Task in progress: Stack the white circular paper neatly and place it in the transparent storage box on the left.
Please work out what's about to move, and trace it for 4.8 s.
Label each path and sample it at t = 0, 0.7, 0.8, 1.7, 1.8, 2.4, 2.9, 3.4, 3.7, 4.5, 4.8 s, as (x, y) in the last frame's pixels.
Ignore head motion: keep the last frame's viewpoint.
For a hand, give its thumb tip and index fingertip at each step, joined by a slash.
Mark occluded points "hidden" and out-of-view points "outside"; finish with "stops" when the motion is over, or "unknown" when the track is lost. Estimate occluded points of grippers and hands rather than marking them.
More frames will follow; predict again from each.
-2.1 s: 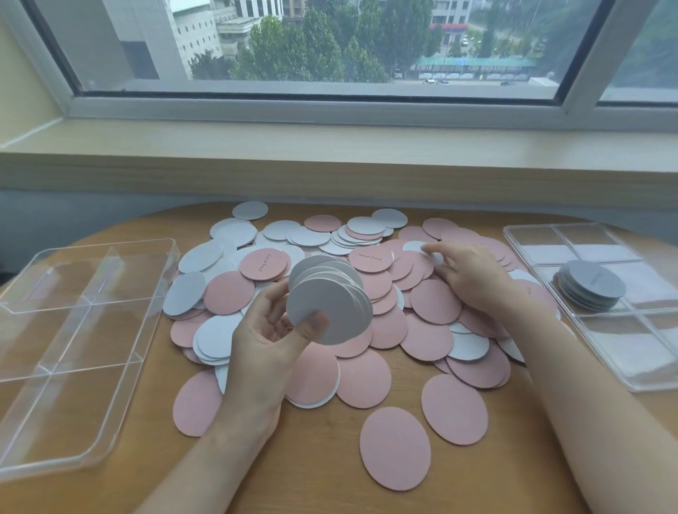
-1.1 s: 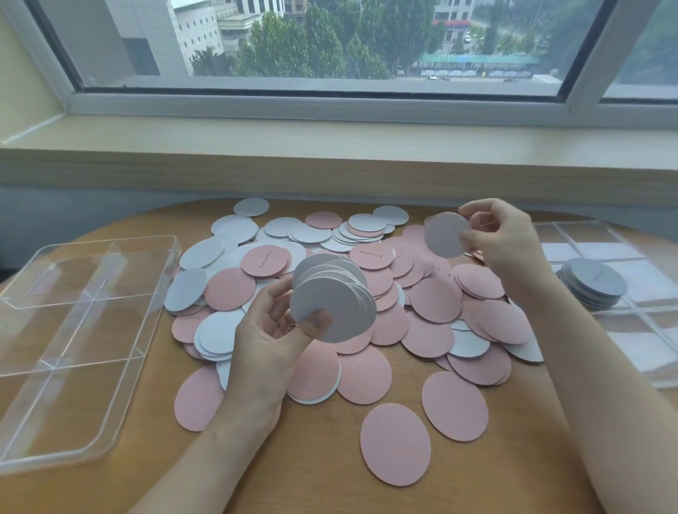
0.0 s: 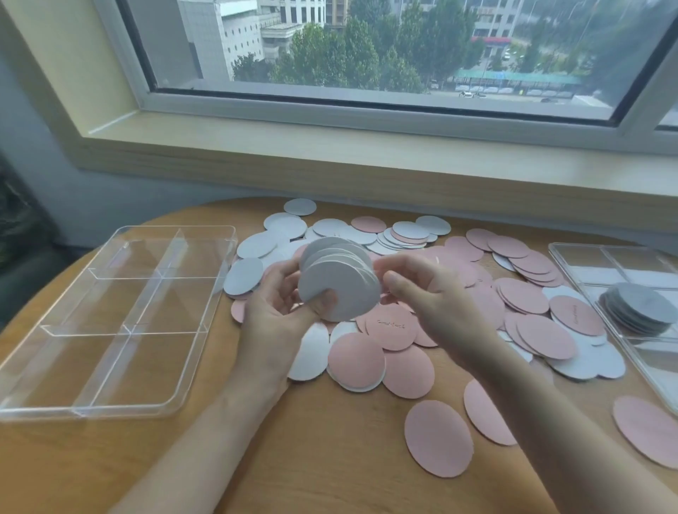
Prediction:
stack of white paper circles: (339, 280) (236, 286) (237, 286) (280, 308) (272, 305) (244, 292) (276, 305) (271, 304) (242, 289) (246, 291) (253, 295)
white paper circle: hidden hidden hidden hidden hidden (287, 323) (317, 285) hidden hidden hidden hidden
white paper circle: hidden hidden hidden hidden hidden hidden hidden hidden (276, 329) (285, 326) (319, 295)
left hand: (340, 296)/(315, 262) (234, 294)/(210, 268) (236, 297)/(210, 269) (279, 321)/(252, 285) (273, 316)/(244, 278) (241, 304)/(209, 272) (278, 319)/(252, 282) (272, 317)/(246, 282) (240, 303)/(216, 272) (246, 302)/(221, 276) (255, 307)/(232, 277)
right hand: (388, 277)/(370, 269) (272, 330)/(275, 324) (269, 325)/(277, 325) (319, 283)/(296, 281) (323, 281)/(299, 276) (296, 336)/(291, 325) (336, 272)/(324, 275) (312, 286)/(286, 284) (296, 342)/(279, 317) (298, 335)/(300, 329) (334, 280)/(331, 283)

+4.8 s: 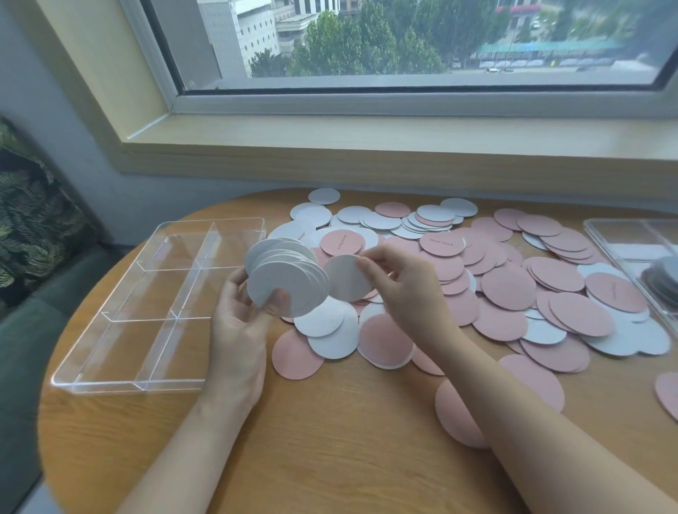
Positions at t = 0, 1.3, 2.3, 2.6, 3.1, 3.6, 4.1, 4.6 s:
stack of white paper circles: (286, 278) (284, 278) (283, 279) (282, 280) (297, 284) (311, 291) (277, 276) (282, 277)
white paper circle: (319, 318) (342, 292) hidden hidden hidden hidden hidden hidden
white paper circle: hidden (331, 327) (331, 327) (329, 316) (363, 275) (335, 270) hidden hidden
left hand: (289, 288)/(266, 263) (288, 285)/(263, 260) (282, 289)/(263, 263) (280, 289)/(263, 266) (303, 296)/(281, 268) (313, 300)/(295, 269) (277, 288)/(269, 264) (281, 286)/(271, 265)
right hand: (362, 262)/(359, 265) (345, 277)/(341, 282) (338, 366)/(325, 313) (334, 330)/(330, 318) (372, 252)/(363, 260) (352, 261)/(328, 257) (339, 324)/(336, 305) (336, 353)/(338, 347)

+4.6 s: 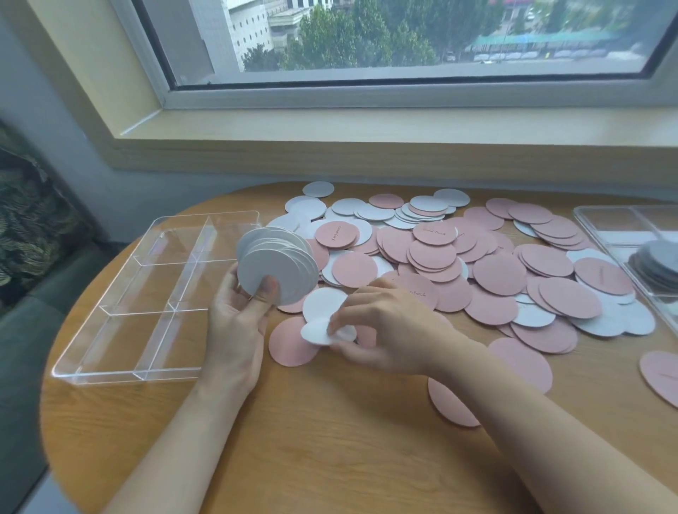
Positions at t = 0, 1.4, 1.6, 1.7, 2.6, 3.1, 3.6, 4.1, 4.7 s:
stack of white paper circles: (276, 266) (290, 270) (291, 270) (290, 270) (323, 291) (336, 299) (346, 333) (332, 328) (292, 303)
white paper circle: (323, 304) (323, 304) (328, 302) (341, 291) (360, 273) hidden hidden hidden hidden
left hand: (276, 275)/(266, 255) (293, 281)/(279, 256) (292, 278)/(277, 255) (289, 283)/(273, 252) (321, 303)/(299, 261) (337, 318)/(315, 255) (347, 354)/(328, 286) (335, 355)/(319, 302) (294, 325)/(273, 287)
right hand: (331, 339)/(334, 334) (340, 330)/(334, 309) (339, 306)/(341, 309) (350, 286)/(353, 297) (370, 261)/(358, 261) (340, 325)/(345, 250) (343, 359)/(347, 285) (336, 356)/(339, 282) (362, 330)/(359, 310)

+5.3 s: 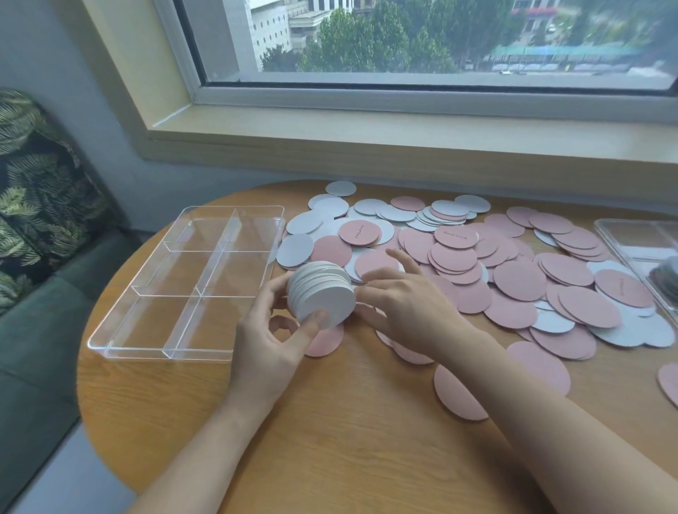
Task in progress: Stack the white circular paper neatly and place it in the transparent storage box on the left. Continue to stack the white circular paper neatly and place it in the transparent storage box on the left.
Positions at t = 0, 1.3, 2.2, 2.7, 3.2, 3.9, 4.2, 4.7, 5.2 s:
stack of white paper circles: (321, 295) (359, 324) (319, 296) (198, 230) (186, 211) (197, 224) stops
left hand: (321, 313)/(302, 276) (355, 342)/(339, 280) (303, 312)/(303, 272) (185, 237)/(176, 210) (176, 236)/(173, 194) (191, 233)/(182, 199) (185, 234)/(178, 204) (244, 233)/(247, 227) (385, 290)/(389, 283)
right hand: (359, 300)/(358, 303) (349, 354)/(356, 291) (335, 321)/(337, 263) (211, 245)/(204, 207) (195, 214)/(194, 194) (205, 218)/(211, 207) (215, 211)/(215, 194) (299, 225)/(295, 208) (411, 318)/(403, 294)

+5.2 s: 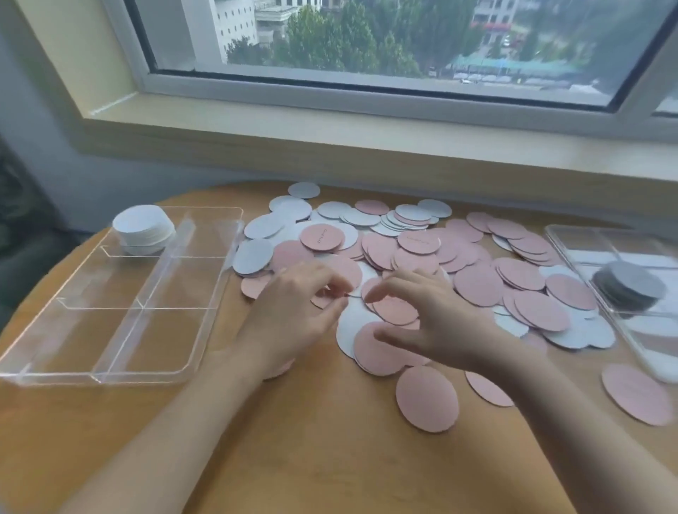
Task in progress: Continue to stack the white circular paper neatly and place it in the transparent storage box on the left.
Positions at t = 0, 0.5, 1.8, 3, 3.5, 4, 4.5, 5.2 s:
small stack of white paper circles: hidden (356, 337) (367, 312) (361, 307) (377, 321) (342, 287) (341, 284) (380, 319)
white paper circle: hidden hidden (365, 342) (412, 314) (387, 325) hidden hidden hidden
white paper circle: hidden hidden hidden (365, 328) (365, 328) (365, 328) (358, 324) (386, 319)
left hand: (348, 300)/(351, 292) (352, 323)/(358, 311) (356, 316)/(348, 314) (351, 309)/(346, 299) (365, 327)/(365, 306) (326, 287)/(328, 275) (323, 286)/(325, 272) (358, 314)/(370, 293)
right hand: (374, 330)/(366, 304) (382, 368)/(363, 349) (387, 334)/(389, 293) (433, 293)/(421, 294) (405, 301)/(403, 303) (368, 345)/(363, 320) (369, 326)/(373, 333) (414, 300)/(407, 302)

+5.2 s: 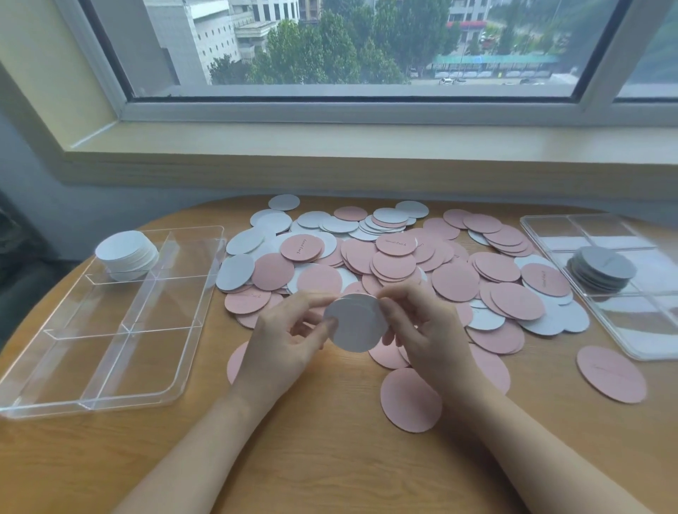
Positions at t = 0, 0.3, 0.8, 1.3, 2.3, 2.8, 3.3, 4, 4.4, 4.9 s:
small stack of white paper circles: (355, 322) (375, 319) (425, 307) (426, 308) (443, 327) (440, 322) (441, 324) (439, 320) stops
white paper circle: (485, 319) (485, 319) (485, 319) (484, 318) (447, 326) hidden hidden hidden hidden hidden
white paper circle: (547, 320) (547, 320) (547, 320) (547, 320) (547, 320) (547, 320) (522, 313) (484, 308) (452, 325) hidden
left hand: (334, 320)/(342, 299) (351, 318)/(360, 295) (408, 309)/(411, 292) (408, 308)/(412, 291) (422, 325)/(428, 303) (422, 323)/(425, 304) (422, 324)/(426, 305) (421, 322)/(424, 302) (426, 323)/(418, 303) (421, 320)/(419, 303)
right hand: (386, 301)/(379, 304) (378, 324)/(378, 300) (495, 331)/(491, 310) (485, 333)/(492, 327) (475, 323)/(461, 320) (530, 334)/(551, 303) (508, 327)/(525, 293) (485, 332)/(496, 298) (469, 342)/(466, 305) (539, 324)/(547, 303)

